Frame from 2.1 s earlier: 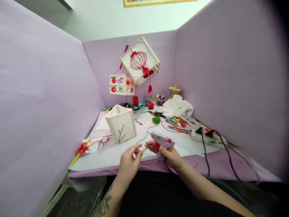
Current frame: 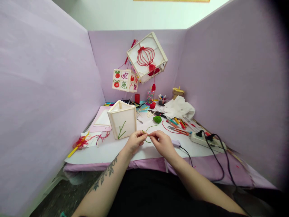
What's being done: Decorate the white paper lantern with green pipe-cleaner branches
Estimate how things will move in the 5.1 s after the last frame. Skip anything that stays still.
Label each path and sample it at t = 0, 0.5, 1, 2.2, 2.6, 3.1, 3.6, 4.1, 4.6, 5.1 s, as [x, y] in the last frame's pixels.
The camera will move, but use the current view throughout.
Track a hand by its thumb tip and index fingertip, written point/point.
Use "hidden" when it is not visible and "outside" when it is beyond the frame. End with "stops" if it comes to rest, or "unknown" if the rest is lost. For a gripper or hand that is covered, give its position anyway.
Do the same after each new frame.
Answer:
left hand: [149, 135]/[148, 136] [151, 139]/[149, 141] [152, 142]/[150, 145] [153, 149]/[149, 151] [153, 147]/[149, 149] [150, 139]/[151, 137] [150, 139]/[151, 139] stops
right hand: [151, 136]/[149, 138] [151, 137]/[149, 139] [153, 139]/[147, 135] [153, 147]/[151, 147] [156, 146]/[153, 148] [155, 139]/[154, 142] [155, 139]/[153, 142] stops

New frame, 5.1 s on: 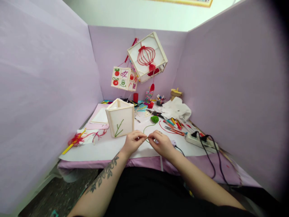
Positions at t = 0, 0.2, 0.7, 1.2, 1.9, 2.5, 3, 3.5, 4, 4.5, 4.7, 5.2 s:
left hand: [147, 138]/[147, 138] [147, 138]/[147, 138] [147, 138]/[148, 137] [147, 138]/[148, 138] [143, 133]/[146, 130] [144, 136]/[144, 139] [142, 138]/[141, 142] [142, 139]/[142, 143] [146, 134]/[149, 137] [148, 141]/[149, 145] [149, 142]/[149, 146] [150, 144]/[150, 146]
right hand: [150, 138]/[149, 140] [150, 138]/[149, 141] [150, 138]/[151, 140] [149, 138]/[150, 141] [150, 134]/[148, 135] [152, 133]/[149, 130] [148, 140]/[148, 135] [152, 134]/[153, 142] [148, 137]/[151, 145] [152, 135]/[153, 144] [148, 147]/[145, 140] [154, 141]/[156, 148]

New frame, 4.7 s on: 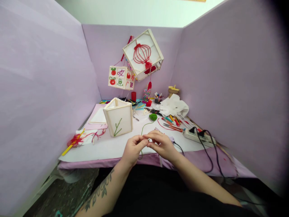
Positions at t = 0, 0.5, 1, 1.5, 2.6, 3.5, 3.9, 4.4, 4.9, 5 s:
long green yarn strand: [142, 131] [143, 132] [142, 132] [141, 137] [141, 132] [140, 142] stops
red lighter: hidden hidden hidden hidden [153, 139] [143, 134] [142, 134] stops
left hand: [148, 140]/[147, 144] [149, 141]/[149, 144] [146, 142]/[147, 142] [137, 135]/[138, 136] [141, 141]/[143, 141] [134, 134]/[135, 134] stops
right hand: [147, 145]/[144, 138] [152, 138]/[154, 146] [150, 136]/[151, 144] [163, 117]/[164, 115] [145, 139]/[146, 144] [141, 136]/[142, 137] [140, 133]/[144, 140] stops

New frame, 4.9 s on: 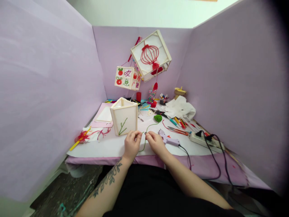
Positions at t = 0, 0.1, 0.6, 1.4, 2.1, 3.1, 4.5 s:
long green yarn strand: [145, 142] [145, 142] [145, 142] [145, 138] [156, 137] [156, 139] [155, 142]
red lighter: [146, 134] [146, 135] [146, 134] [162, 133] [174, 133] [183, 118] hidden
left hand: [140, 134]/[141, 135] [140, 134]/[141, 135] [140, 134]/[141, 135] [137, 132]/[137, 135] [144, 137]/[141, 141] [145, 136]/[142, 140] [151, 140]/[148, 142]
right hand: [146, 134]/[146, 140] [146, 134]/[146, 140] [145, 136]/[147, 141] [161, 134]/[157, 138] [172, 134]/[167, 141] [183, 118]/[179, 124] [163, 129]/[159, 136]

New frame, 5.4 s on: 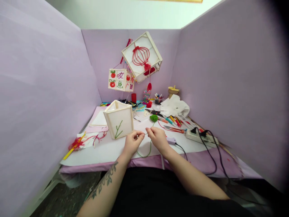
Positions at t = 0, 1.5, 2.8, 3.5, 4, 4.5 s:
long green yarn strand: [150, 146] [151, 144] [151, 134] stops
red-handled scissors: [174, 129] [176, 128] [146, 141] [146, 140] [148, 146] [148, 146]
left hand: [144, 135]/[144, 136] [139, 134]/[140, 137] [143, 137]/[144, 136] [143, 137]/[142, 130] [147, 147]/[150, 142] [142, 149]/[150, 139]
right hand: [146, 129]/[149, 137] [175, 125]/[175, 126] [147, 140]/[146, 146] [147, 141]/[147, 148] [150, 147]/[152, 154] [150, 147]/[153, 155]

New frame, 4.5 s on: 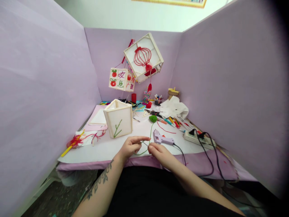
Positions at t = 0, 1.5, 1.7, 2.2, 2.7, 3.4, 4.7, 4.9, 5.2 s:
long green yarn strand: [150, 135] [150, 138] [150, 140] [149, 142] [149, 145] [149, 144] [151, 133] stops
red-handled scissors: [147, 145] [147, 145] [147, 145] [158, 142] [175, 134] stops
short green yarn piece: hidden hidden hidden hidden [148, 135] [149, 135] [136, 134] stops
left hand: [141, 148]/[149, 139] [141, 149]/[150, 135] [141, 150]/[150, 137] [141, 148]/[149, 134] [141, 146]/[147, 131] [142, 136]/[142, 130] [144, 138]/[144, 139] stops
right hand: [149, 147]/[151, 154] [149, 146]/[151, 153] [149, 146]/[151, 153] [158, 134]/[156, 140] [148, 137]/[149, 137] [150, 136]/[150, 139] [144, 138]/[145, 144] [144, 138]/[144, 147] [145, 139]/[144, 148]

